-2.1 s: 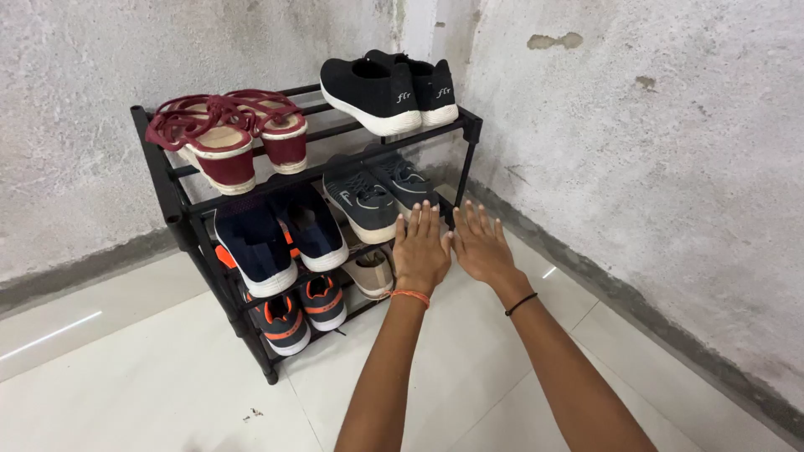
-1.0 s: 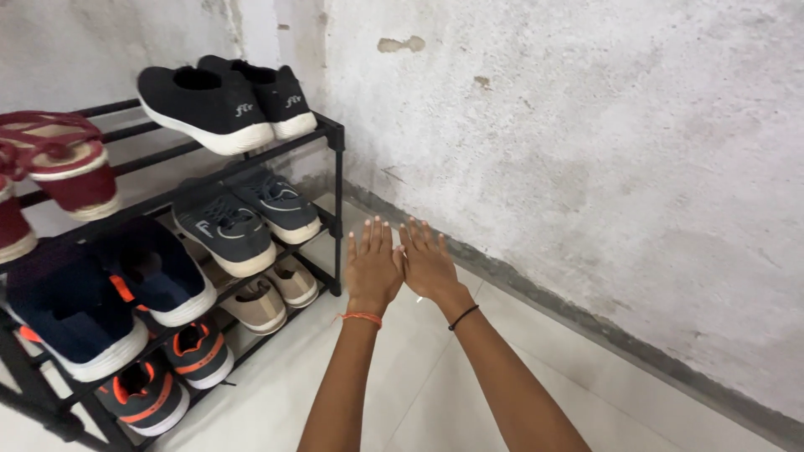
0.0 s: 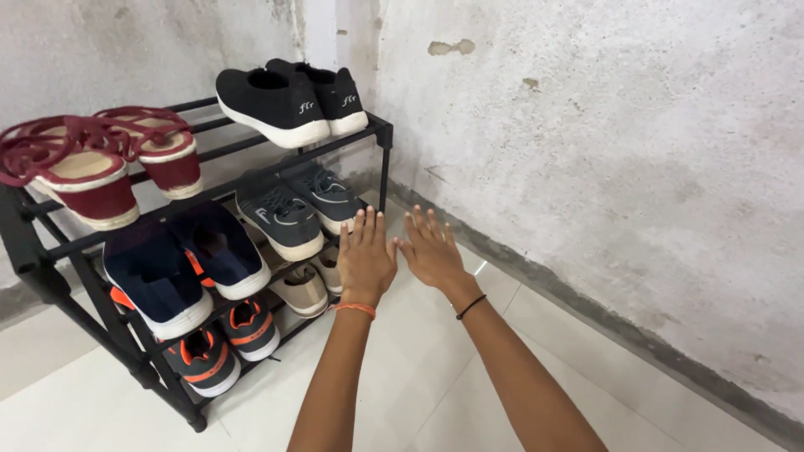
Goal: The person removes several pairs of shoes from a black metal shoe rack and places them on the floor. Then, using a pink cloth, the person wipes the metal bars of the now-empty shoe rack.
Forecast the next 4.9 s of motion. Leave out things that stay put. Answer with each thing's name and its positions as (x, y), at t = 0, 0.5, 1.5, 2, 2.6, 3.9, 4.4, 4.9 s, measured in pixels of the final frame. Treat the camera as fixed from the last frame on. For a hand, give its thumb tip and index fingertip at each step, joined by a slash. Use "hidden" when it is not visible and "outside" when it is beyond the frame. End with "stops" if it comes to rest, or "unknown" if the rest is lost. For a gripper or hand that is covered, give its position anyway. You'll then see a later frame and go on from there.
maroon strappy sandal: (75, 173) (75, 173) (75, 173) (75, 173) (83, 167) (92, 164) (91, 156) (127, 148)
maroon strappy sandal: (157, 148) (157, 148) (157, 148) (157, 148) (166, 149) (168, 143) (163, 132) (201, 124)
left hand: (393, 240)/(377, 213) (367, 239)/(350, 210) (245, 277)/(239, 251) (135, 262)/(130, 250) (113, 202)/(12, 150) (103, 183)/(50, 171) (110, 185)/(40, 171) (162, 195)/(78, 171)
right hand: (399, 243)/(410, 215) (374, 242)/(381, 210) (256, 285)/(250, 243) (174, 289)/(169, 236) (149, 195)/(150, 137) (105, 184)/(133, 142) (110, 177)/(132, 131) (162, 179)/(179, 132)

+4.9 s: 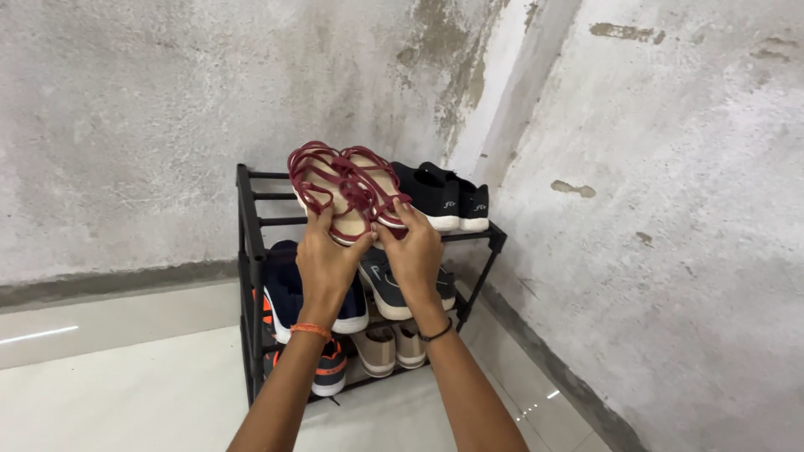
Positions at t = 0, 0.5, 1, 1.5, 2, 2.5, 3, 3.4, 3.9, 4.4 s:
maroon strappy sandal: (327, 191) (388, 202) (470, 220) (522, 285) (550, 357) (556, 427) outside outside outside outside
maroon strappy sandal: (376, 187) (445, 197) (533, 212) (586, 280) (607, 356) (606, 426) outside outside stops
left hand: (376, 235)/(332, 205) (435, 256)/(394, 220) (515, 285)/(469, 240) (565, 351)/(522, 306) (591, 426)/(551, 385) outside outside outside outside outside
right hand: (375, 224)/(395, 197) (436, 243)/(459, 216) (517, 270)/(545, 239) (566, 339)/(591, 311) (590, 416)/(612, 392) outside outside outside outside outside

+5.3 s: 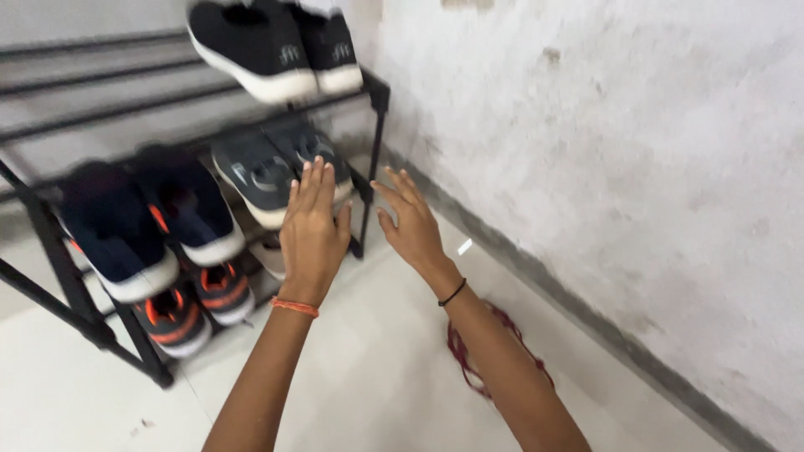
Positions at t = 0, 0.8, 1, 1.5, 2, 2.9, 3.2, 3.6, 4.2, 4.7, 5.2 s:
black slip-on shoe: (251, 53) (237, 37) (237, 32) (241, 27) (246, 23) (360, 84) (389, 118) (423, 155) (445, 180) (441, 221) (430, 276)
black slip-on shoe: (327, 48) (300, 28) (299, 31) (307, 26) (322, 24) (427, 85) (448, 121) (472, 155) (488, 176) (481, 217) (469, 278)
left hand: (344, 204)/(325, 167) (294, 64)/(248, 7) (287, 64)/(254, 21) (276, 63)/(252, 55) (280, 70)/(253, 64) (393, 151)/(372, 140) (420, 179)/(402, 176) (460, 215)/(445, 191) (483, 235)/(467, 225) (471, 275)/(460, 263) (449, 324)/(437, 316)
right hand: (379, 212)/(374, 184) (310, 65)/(305, 3) (314, 59)/(306, 23) (320, 53)/(322, 32) (332, 62)/(338, 42) (443, 144)/(459, 130) (466, 175)/(477, 163) (505, 211)/(515, 196) (524, 227)/(533, 215) (510, 268)/(519, 258) (484, 324)/(493, 314)

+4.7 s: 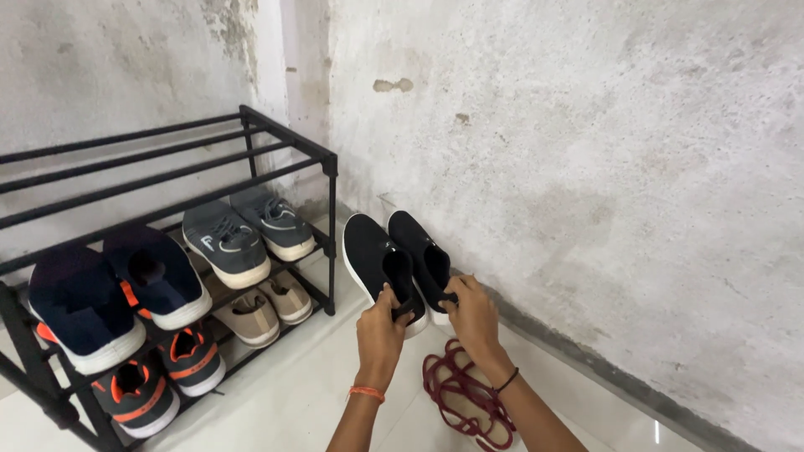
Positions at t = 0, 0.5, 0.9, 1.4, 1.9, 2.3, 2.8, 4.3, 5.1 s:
black slip-on shoe: (379, 266) (378, 319) (368, 353) (364, 366) (363, 368) (366, 365) (339, 359) stops
black slip-on shoe: (422, 259) (415, 319) (397, 350) (388, 358) (387, 358) (389, 358) (382, 360) (328, 379) (328, 379)
navy slip-on sneaker: (84, 308) (84, 308) (84, 308) (84, 308) (84, 308) (84, 308) (84, 308) (52, 307) (56, 312)
left hand: (408, 312)/(396, 301) (399, 363)/(387, 357) (384, 391)/(375, 375) (377, 402)/(370, 390) (376, 409)/(368, 383) (373, 409)/(366, 375) (337, 398)/(339, 369) (88, 347)/(59, 321) (64, 357)/(55, 338)
right hand: (443, 301)/(449, 291) (432, 358)/(439, 347) (413, 385)/(417, 373) (401, 397)/(402, 387) (402, 404)/(398, 392) (403, 404)/(399, 386) (388, 397)/(384, 373) (131, 332)/(120, 279) (138, 323)/(135, 296)

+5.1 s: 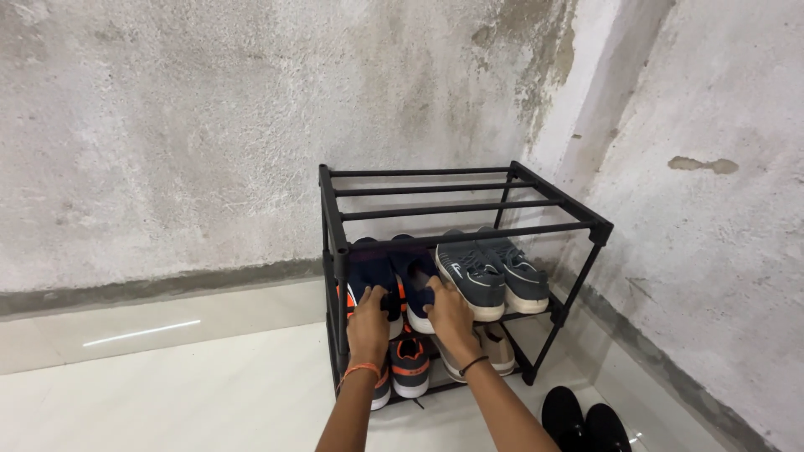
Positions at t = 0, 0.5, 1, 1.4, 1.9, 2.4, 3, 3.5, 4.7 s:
navy slip-on sneaker: (372, 276) (372, 276) (374, 279) (372, 284) (373, 281) (374, 286) (375, 294) (381, 313) (478, 401)
navy slip-on sneaker: (416, 279) (418, 278) (418, 282) (418, 286) (418, 287) (419, 288) (421, 296) (433, 314) (551, 424)
left hand: (382, 313)/(382, 296) (385, 313)/(380, 295) (385, 313)/(378, 296) (383, 311)/(377, 299) (383, 310)/(379, 303) (385, 317)/(382, 304) (390, 328)/(384, 318) (400, 358)/(391, 346) outside
right hand: (426, 308)/(431, 285) (426, 308)/(434, 286) (429, 308)/(435, 290) (429, 308)/(433, 292) (426, 311)/(436, 300) (430, 314)/(439, 305) (432, 326)/(443, 322) (444, 351)/(458, 351) outside

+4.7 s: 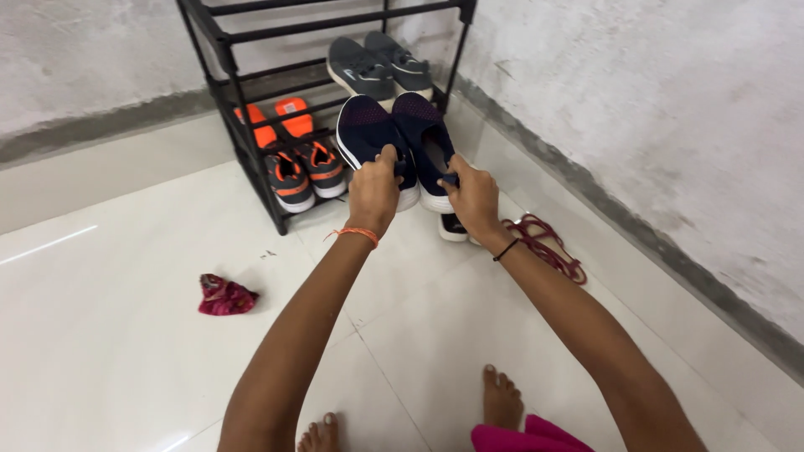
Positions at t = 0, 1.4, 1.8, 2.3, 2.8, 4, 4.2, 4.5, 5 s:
navy slip-on sneaker: (374, 144) (479, 288) (478, 290) (476, 291) (478, 292) (485, 290) (484, 288) (485, 287) (480, 293)
navy slip-on sneaker: (426, 144) (517, 289) (515, 292) (511, 291) (512, 288) (522, 291) (521, 290) (520, 290) (522, 305)
left hand: (398, 175)/(390, 164) (490, 327)/(487, 322) (489, 332)/(484, 328) (498, 332)/(493, 326) (498, 337)/(495, 333) (494, 339)/(487, 314) (492, 335)/(484, 311) (495, 331)/(488, 310) (475, 326)/(471, 316)
right hand: (439, 180)/(455, 179) (538, 333)/(543, 332) (538, 333)/(542, 332) (538, 328)/(542, 327) (534, 330)/(542, 327) (541, 334)/(544, 334) (540, 332)/(542, 332) (541, 336)/(542, 330) (539, 345)/(540, 342)

